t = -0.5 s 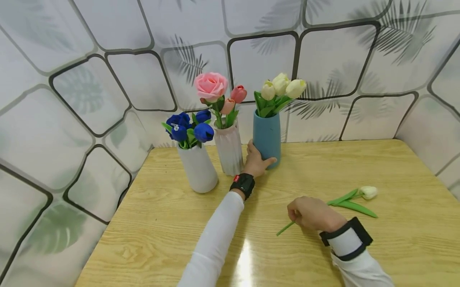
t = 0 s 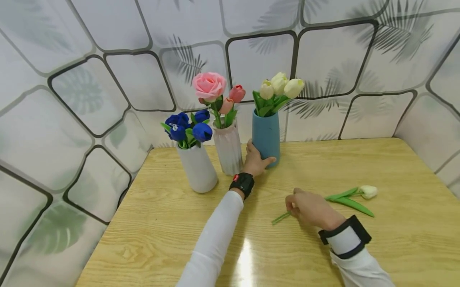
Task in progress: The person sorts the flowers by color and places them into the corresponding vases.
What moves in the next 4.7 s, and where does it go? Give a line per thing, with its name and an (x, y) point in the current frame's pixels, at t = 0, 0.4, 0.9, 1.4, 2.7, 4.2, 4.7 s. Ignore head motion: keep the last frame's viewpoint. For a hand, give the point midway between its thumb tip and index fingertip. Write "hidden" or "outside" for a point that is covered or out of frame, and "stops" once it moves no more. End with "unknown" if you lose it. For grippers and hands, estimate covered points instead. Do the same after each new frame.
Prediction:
white tulip with green leaves: (336, 197) (337, 192) (336, 190) (327, 191) (327, 189) (317, 186) (323, 189)
right hand: (290, 210) (290, 200) (288, 193) (281, 191) (293, 193) (299, 188) (300, 184)

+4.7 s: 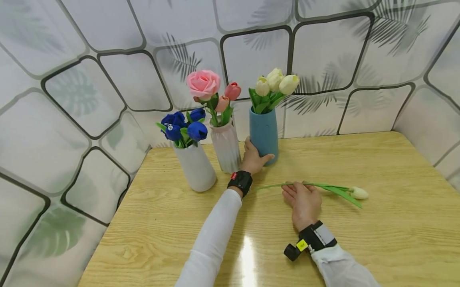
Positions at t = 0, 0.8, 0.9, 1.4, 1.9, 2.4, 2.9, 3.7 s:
white tulip with green leaves: (322, 186) (338, 181) (336, 189) (308, 185) (297, 160) (288, 118) (289, 109) (273, 100)
right hand: (298, 181) (296, 168) (295, 167) (278, 147) (270, 129) (262, 106) (263, 104) (258, 109)

